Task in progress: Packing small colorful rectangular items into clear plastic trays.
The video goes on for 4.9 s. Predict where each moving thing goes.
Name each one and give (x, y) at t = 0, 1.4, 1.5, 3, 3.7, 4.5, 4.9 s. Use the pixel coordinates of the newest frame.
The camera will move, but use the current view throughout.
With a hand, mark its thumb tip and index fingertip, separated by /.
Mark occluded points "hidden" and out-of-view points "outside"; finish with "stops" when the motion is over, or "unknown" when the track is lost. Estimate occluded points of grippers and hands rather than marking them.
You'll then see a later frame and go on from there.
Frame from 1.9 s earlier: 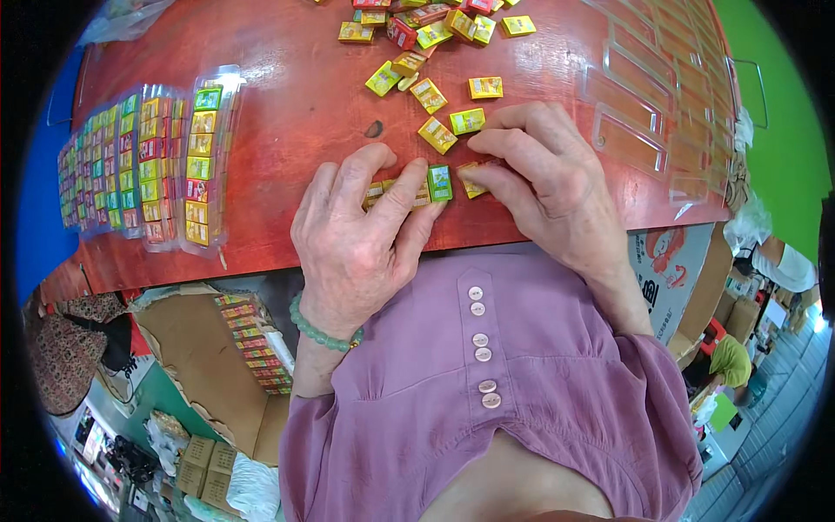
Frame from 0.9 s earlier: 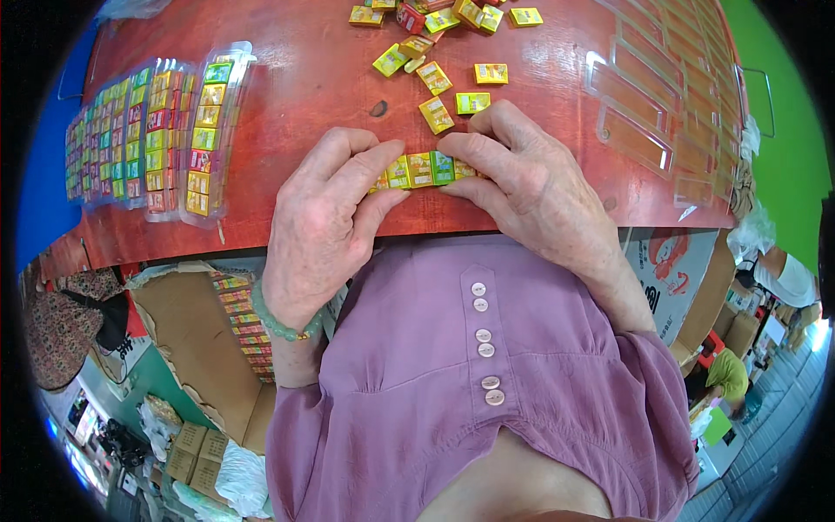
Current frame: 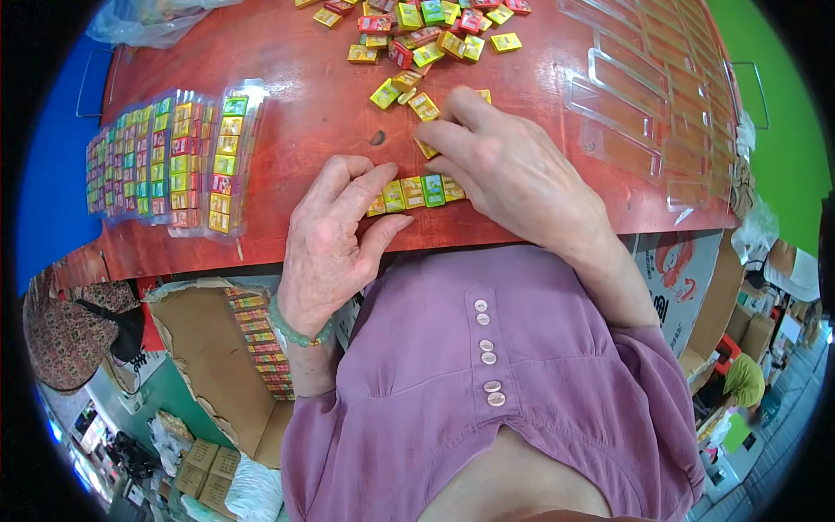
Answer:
clear plastic tray: (620, 149) (620, 149) (620, 149) (609, 145) (595, 148) (568, 172) (562, 172)
small green box: (433, 191) (447, 202) (462, 198) (621, 150) (605, 152) (579, 174) (579, 174)
small yellow box: (453, 188) (456, 197) (470, 194) (629, 153) (611, 154) (586, 177) (586, 178)
small yellow box: (427, 146) hidden hidden hidden hidden (621, 179) (620, 180)
small yellow box: (412, 193) (431, 205) (444, 202) hidden hidden hidden hidden
left hand: (392, 219)/(393, 169) (425, 210)/(439, 172) (439, 210)/(456, 171) (597, 225)/(623, 147) (575, 240)/(598, 155) (534, 259)/(574, 183) (554, 254)/(588, 176)
right hand: (442, 168)/(431, 137) (481, 217)/(479, 186) (495, 218)/(495, 186) (603, 203)/(640, 146) (586, 200)/(627, 136) (571, 222)/(612, 153) (564, 227)/(606, 158)

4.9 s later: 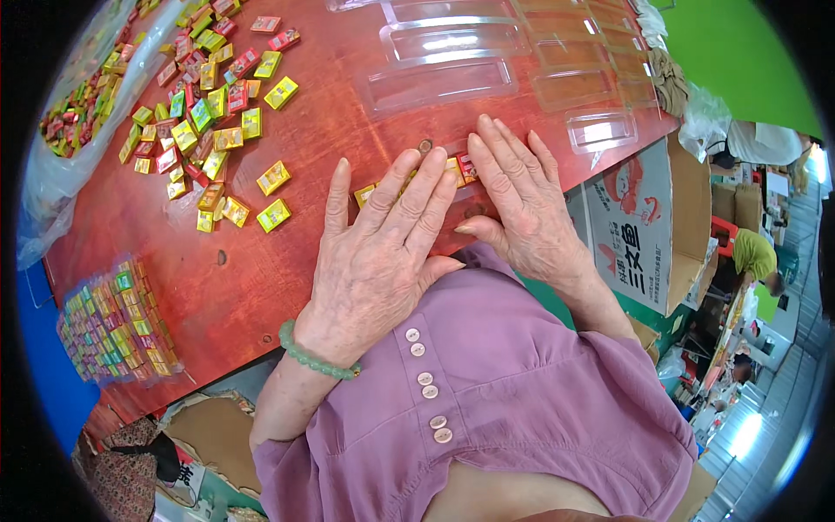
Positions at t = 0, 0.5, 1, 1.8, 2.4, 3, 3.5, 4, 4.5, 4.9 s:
clear plastic tray: (420, 180) (424, 175) (424, 174) (418, 181) (379, 230) (141, 315) (132, 322) stops
small green box: (441, 173) (440, 172) (439, 172) (428, 178) (248, 257) (142, 323) (130, 328) stops
small yellow box: (454, 171) (450, 169) (454, 167) (448, 171) (394, 220) (133, 310) (129, 309) stops
small red box: (467, 167) (467, 165) (472, 162) (463, 164) (405, 216) (128, 290) (117, 297) stops
small yellow box: (484, 161) (482, 162) (485, 158) hidden hidden (123, 272) (113, 281) stops
small yellow box: hidden hidden hidden (407, 185) hidden hidden hidden (138, 338) stops
small yellow box: (235, 211) (235, 211) (235, 211) (235, 211) (235, 211) (235, 211) (235, 211) (235, 211) (235, 211) (253, 217)
left hand: (450, 268)/(447, 173) (442, 263)/(434, 176) (443, 263)/(429, 179) (410, 244)/(391, 155) (376, 262)/(364, 208) (159, 327)/(125, 317) (168, 297)/(127, 290) (264, 251)/(221, 216) (259, 235)/(232, 192) (255, 237)/(238, 217)
right hand: (452, 233)/(467, 137) (482, 194)/(491, 134) (487, 176)/(484, 147) (474, 195)/(472, 154) (443, 227)/(425, 196) (388, 273)/(358, 237) (357, 243)/(327, 205) (313, 237)/(271, 179) (276, 156)/(242, 133) (287, 214)/(265, 186)

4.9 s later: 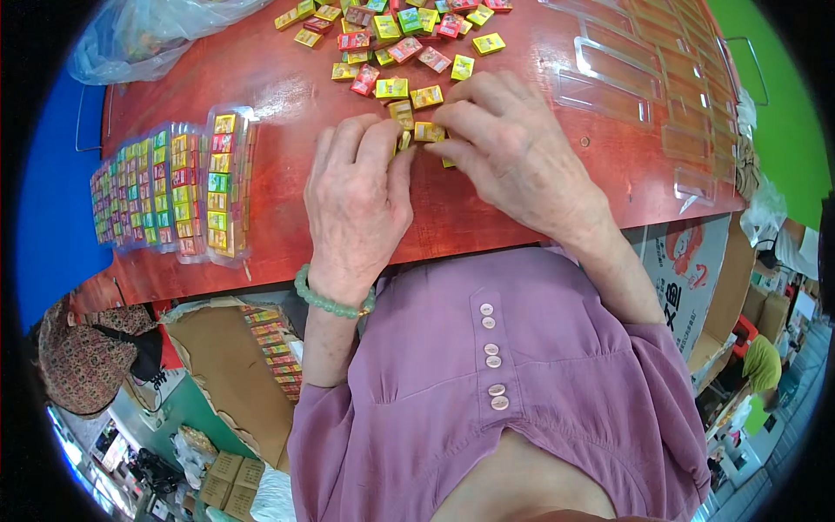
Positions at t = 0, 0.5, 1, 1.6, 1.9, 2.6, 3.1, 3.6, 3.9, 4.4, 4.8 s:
small lime-yellow box: (449, 161) (449, 161) (449, 161) (460, 153) (454, 161) (455, 165) (440, 169) (418, 171) stops
small lime-yellow box: (370, 112) (370, 112) (386, 143) (449, 174) (443, 176) (426, 172) (423, 176) (405, 179) stops
small yellow box: (429, 132) (440, 135) (472, 139) (469, 141) (466, 145) (475, 158) (458, 167) (438, 165) stops
small yellow box: (468, 117) (475, 122) (482, 127) (484, 135) (485, 140) hidden hidden (457, 161) stops
small yellow box: (402, 114) (402, 114) (402, 114) (402, 114) (402, 114) (402, 114) (402, 114) (402, 114) (411, 109) (476, 117) (476, 118)
small yellow box: (427, 97) (427, 97) (427, 97) (427, 97) (427, 97) (427, 97) (427, 97) (430, 97) (433, 104) (503, 124) (498, 120)
left hand: (397, 156)/(395, 130) (333, 290)/(330, 284) (384, 190)/(384, 152) (468, 182)/(440, 146) (464, 179)/(438, 148) (431, 197)/(411, 148) (429, 196)/(421, 150) (421, 198)/(406, 155) stops
right hand: (446, 147)/(440, 113) (442, 138)/(434, 115) (486, 133)/(474, 105) (477, 130)/(473, 112) (484, 154)/(469, 127) (484, 175)/(466, 144) (457, 188)/(446, 151) (429, 134)/(424, 86) (417, 127)/(418, 87) (508, 141)/(500, 105) (500, 138)/(506, 105)

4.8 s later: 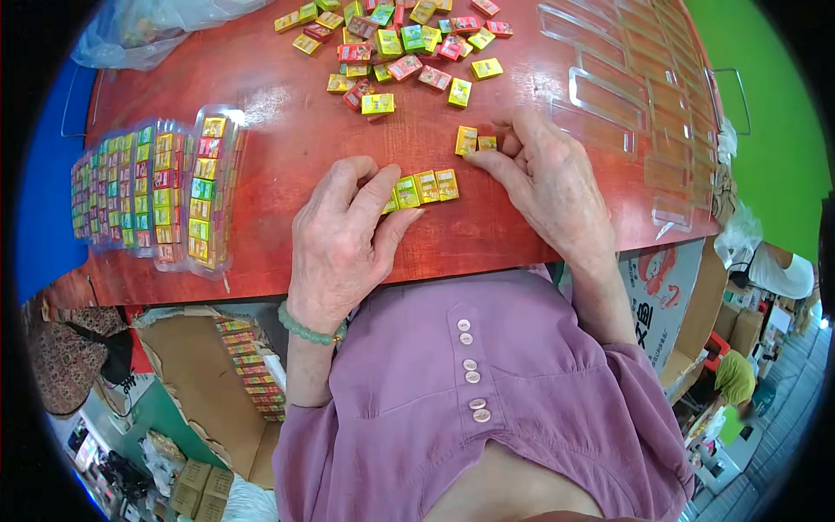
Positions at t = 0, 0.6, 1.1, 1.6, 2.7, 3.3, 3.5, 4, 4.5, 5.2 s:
small lime-yellow box: (407, 192) (407, 192) (407, 192) (407, 192) (388, 190) (378, 198) hidden hidden hidden hidden
small lime-yellow box: (390, 200) (383, 195) (373, 203) (377, 209) (372, 206) (370, 190) (369, 185) (392, 172) hidden hidden
small yellow box: (427, 187) (427, 187) (427, 187) (427, 187) (405, 182) (396, 190) hidden hidden hidden hidden
small yellow box: (446, 184) (446, 184) (446, 184) (446, 184) hidden (412, 179) (419, 178) (430, 180) (514, 152) (598, 131)
small yellow box: (466, 141) (460, 147) (460, 153) (460, 153) (460, 153) (463, 179) (461, 179) (465, 176) hidden hidden
small yellow box: (487, 144) (482, 147) (478, 151) (478, 151) (478, 152) (480, 153) (483, 165) hidden hidden hidden
small red box: hidden hidden hidden (481, 174) (431, 175) (431, 175) (431, 175) (439, 176) (462, 200) (601, 128)
left hand: (408, 212)/(392, 172) (405, 215)/(394, 174) (412, 215)/(398, 173) (414, 214)/(401, 161) (382, 217)/(373, 174) (396, 213)/(386, 162) (408, 208)/(399, 160) (406, 213)/(405, 167) (424, 216)/(440, 175) (577, 140)/(584, 108)
right hand: (486, 161)/(495, 128) (473, 172)/(463, 138) (356, 60)/(348, 40) (474, 185)/(481, 158) (468, 168)/(462, 126) (480, 187)/(458, 159) (476, 193)/(453, 146) (458, 197)/(453, 151) (482, 221)/(486, 190) (601, 143)/(606, 116)

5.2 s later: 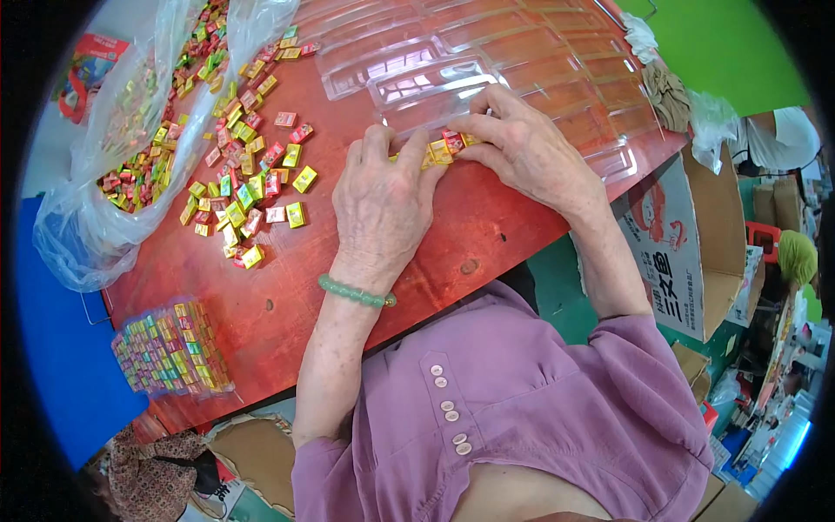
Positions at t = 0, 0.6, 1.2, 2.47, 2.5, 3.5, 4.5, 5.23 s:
clear plastic tray: (437, 144) (427, 147) (422, 146) (240, 343) (226, 340) stops
small yellow box: (440, 153) (435, 145) hidden hidden hidden hidden (226, 341) (226, 341)
small red box: (453, 141) (449, 139) (444, 138) (235, 334) (222, 328) stops
small lime-yellow box: (295, 214) (295, 214) (295, 214) (295, 214) (293, 213) hidden (369, 261) (366, 266)
small lime-yellow box: hidden hidden hidden (305, 181) (305, 181) (315, 219) (381, 229) (387, 260)
left hand: (436, 170)/(422, 137) (429, 189)/(401, 136) (437, 208)/(415, 142) (284, 337)/(255, 324) (290, 331)/(262, 315) (280, 277)/(260, 237) (314, 327)/(295, 300) (319, 307)/(292, 280)
right hand: (465, 154)/(453, 125) (458, 188)/(446, 127) (444, 230)/(433, 139) (344, 315)/(302, 254) (337, 305)/(296, 246) (357, 288)/(308, 255) (392, 254)/(366, 226) (388, 278)/(365, 251)

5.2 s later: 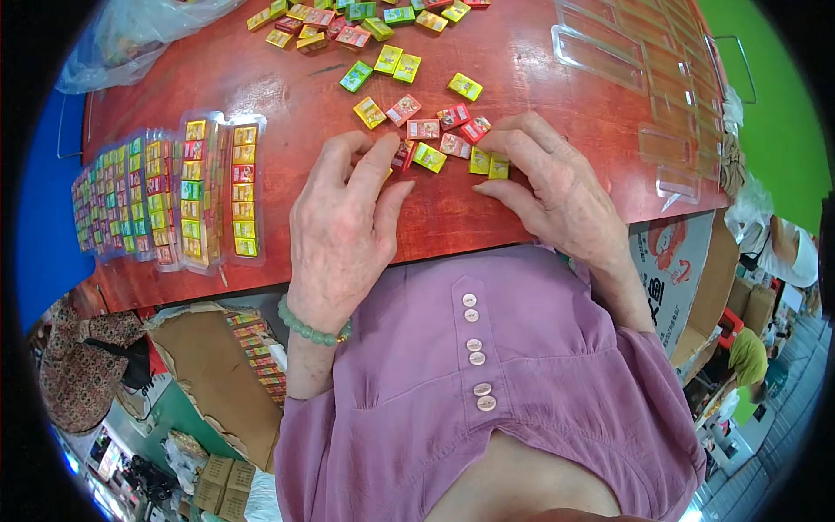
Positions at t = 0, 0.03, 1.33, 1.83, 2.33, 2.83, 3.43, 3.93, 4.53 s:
small lime-yellow box: (480, 161) (478, 162) (456, 168) (455, 168) (458, 172) (461, 155) (482, 178) (476, 175) (475, 165)
small red box: (403, 154) (403, 154) (403, 154) (401, 143) (404, 137) (406, 164) (403, 187) (409, 191) (408, 178)
small pink box: (455, 146) (455, 146) (455, 146) (455, 146) (455, 146) (433, 138) (462, 173) (456, 179) (457, 163)
small yellow box: (388, 174) (387, 175) (373, 160) (377, 150) (380, 151) (378, 164) (374, 180) hidden hidden
left hand: (396, 185)/(386, 138) (396, 184)/(387, 139) (369, 177)/(367, 136) (396, 163)/(371, 131) (395, 154)/(384, 134) (393, 183)/(391, 153) (401, 210)/(399, 169) (414, 216)/(405, 167) (409, 205)/(400, 165)
right hand: (490, 185)/(485, 145) (488, 185)/(482, 145) (461, 184)/(447, 145) (461, 186)/(446, 145) (467, 186)/(447, 145) (472, 159)/(435, 122) (487, 196)/(474, 157) (474, 197)/(463, 151) (464, 185)/(458, 150)

